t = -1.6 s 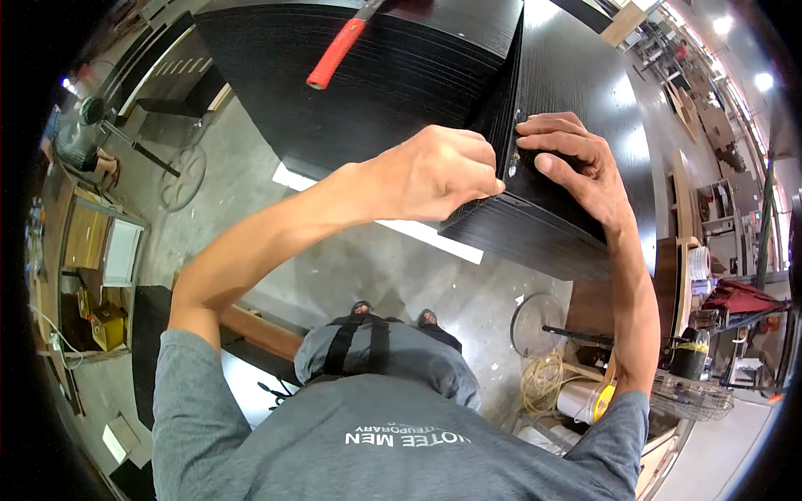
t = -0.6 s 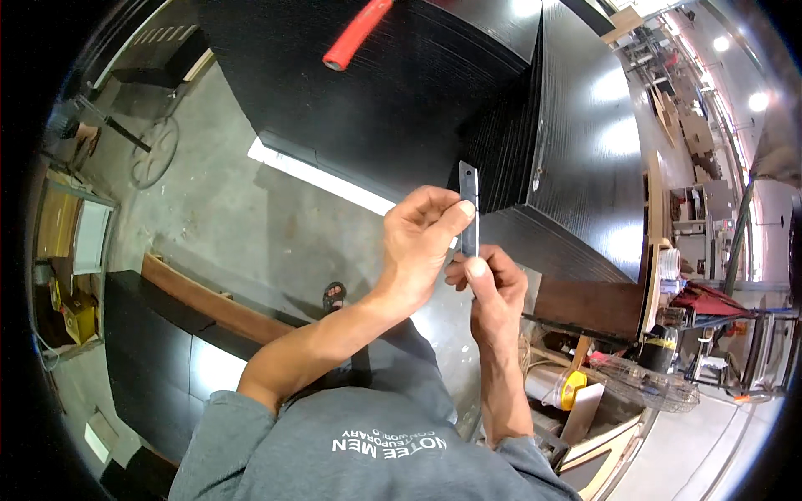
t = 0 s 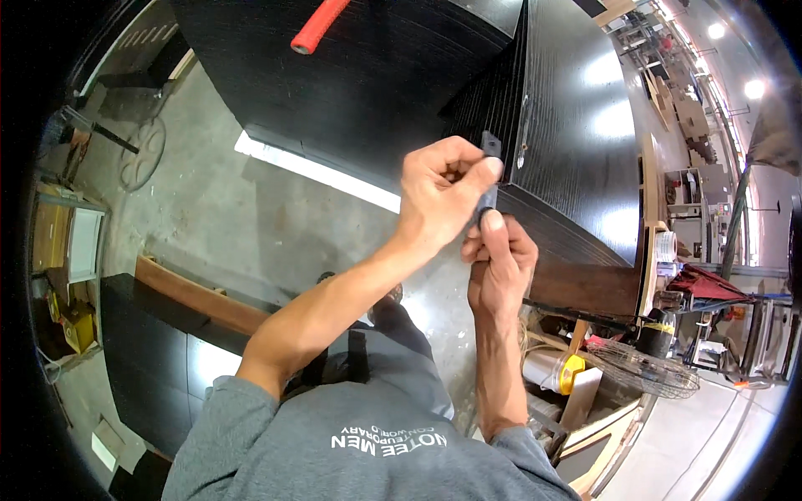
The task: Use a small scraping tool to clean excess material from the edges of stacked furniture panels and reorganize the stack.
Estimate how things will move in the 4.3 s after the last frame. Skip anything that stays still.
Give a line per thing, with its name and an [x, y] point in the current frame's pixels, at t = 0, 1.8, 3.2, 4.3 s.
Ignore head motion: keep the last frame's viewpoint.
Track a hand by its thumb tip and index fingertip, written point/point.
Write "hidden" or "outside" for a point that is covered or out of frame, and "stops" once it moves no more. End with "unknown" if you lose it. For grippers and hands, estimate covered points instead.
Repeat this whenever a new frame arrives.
flat metal scraper blade: [489, 182] [439, 205] [427, 257] [462, 271]
left hand: [497, 165]/[491, 176] [440, 193]/[434, 207] [420, 227]/[402, 199] [421, 182]/[425, 172]
right hand: [495, 219]/[475, 237] [446, 228]/[436, 243] [440, 269]/[439, 285] [477, 282]/[482, 295]

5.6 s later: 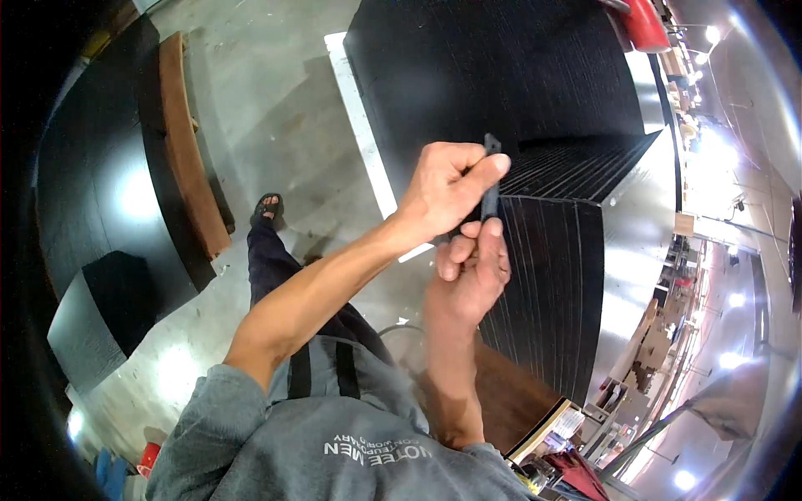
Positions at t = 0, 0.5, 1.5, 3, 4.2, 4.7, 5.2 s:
flat metal scraper blade: [491, 182] [474, 183] [422, 193] [409, 284] [496, 279] [525, 189] [574, 199]
left hand: [502, 160]/[465, 191] [482, 162]/[452, 191] [425, 175]/[407, 200] [416, 192]/[420, 201] [444, 213]/[458, 182] [560, 169]/[535, 181] [602, 177]/[590, 191]
right hand: [501, 225]/[471, 232] [485, 220]/[455, 230] [430, 218]/[415, 228] [405, 310]/[389, 316] [473, 327]/[440, 319] [497, 253]/[452, 246] [631, 262]/[621, 264]

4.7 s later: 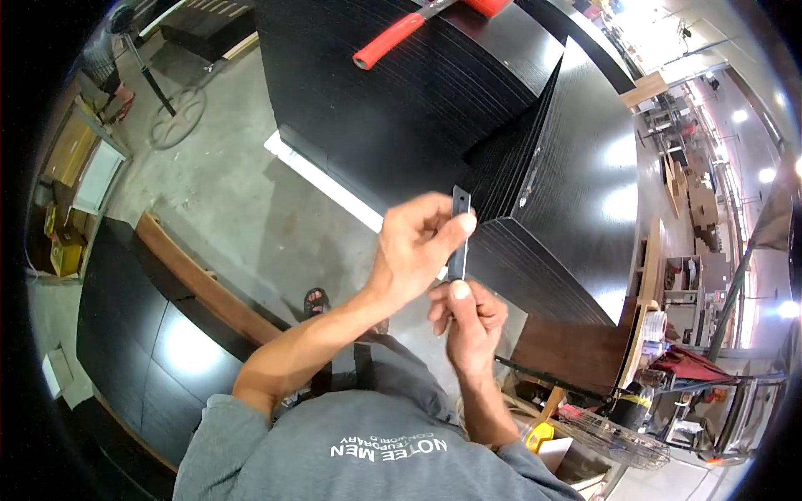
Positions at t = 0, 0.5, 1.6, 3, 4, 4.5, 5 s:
flat metal scraper blade: [459, 238] [498, 213] [490, 225] [478, 199] [418, 261] [417, 260] [402, 262]
left hand: [470, 217]/[462, 228] [508, 188]/[509, 197] [497, 200]/[495, 209] [482, 201]/[475, 184] [405, 241]/[410, 250] [413, 245]/[414, 254] [390, 245]/[396, 251]
right hand: [464, 285]/[440, 293] [566, 225]/[563, 227] [564, 222]/[559, 227] [537, 169]/[532, 153] [542, 162]/[541, 141] [542, 166]/[540, 148] [542, 165]/[536, 149]

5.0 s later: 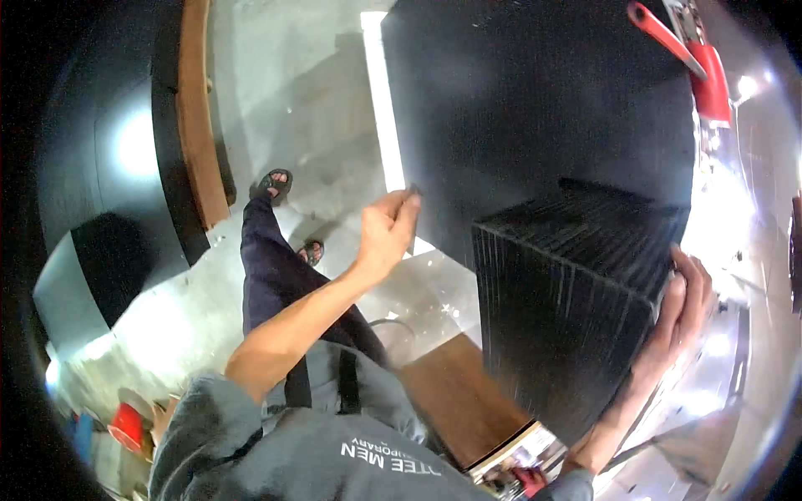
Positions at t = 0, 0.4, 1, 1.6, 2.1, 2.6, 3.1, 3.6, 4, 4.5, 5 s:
flat metal scraper blade: [412, 220] [681, 289] [693, 293] [700, 285] [696, 280] [697, 269] [694, 274] [716, 321] [602, 412] [555, 334] [551, 339]
left hand: [417, 192]/[414, 204] [688, 275]/[692, 252] [533, 280]/[559, 227] [485, 237]/[499, 227] [493, 233]/[510, 220] [548, 275]/[574, 232] [594, 273]/[610, 245] [370, 209]/[361, 221] [324, 254]/[323, 250] [361, 299]/[355, 297] [475, 333]/[471, 323]
right hand: [682, 272]/[678, 250] [671, 387]/[675, 340] [676, 320]/[661, 321] [681, 315]/[669, 318] [680, 307]/[661, 315] [679, 306]/[663, 306] [676, 309]/[659, 306] [695, 353]/[676, 346] [590, 419]/[585, 416] [547, 341]/[541, 341] [546, 350]/[539, 352]

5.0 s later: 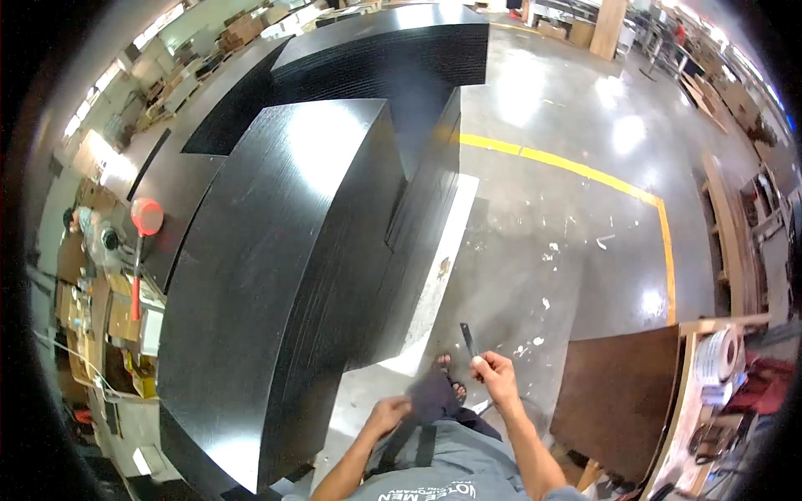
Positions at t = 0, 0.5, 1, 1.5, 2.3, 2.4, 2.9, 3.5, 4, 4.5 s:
flat metal scraper blade: [470, 342] [485, 259] [466, 190] [477, 142] [483, 136] [481, 134] [480, 126] [472, 123] [445, 115] [416, 121]
left hand: [410, 406]/[408, 399] [467, 275]/[467, 268] [460, 202]/[454, 200] [477, 158]/[485, 160] [491, 148]/[497, 150] [489, 147]/[496, 148] [488, 134]/[494, 138] [482, 130]/[488, 135] [453, 121]/[463, 124] [449, 183]/[453, 185]
right hand: [476, 358]/[474, 368] [501, 268]/[507, 274] [476, 185]/[477, 187] [469, 133]/[479, 140] [474, 130]/[479, 138] [471, 129]/[478, 137] [470, 124]/[474, 132] [461, 122]/[468, 126] [438, 115]/[444, 121] [406, 117]/[415, 117]

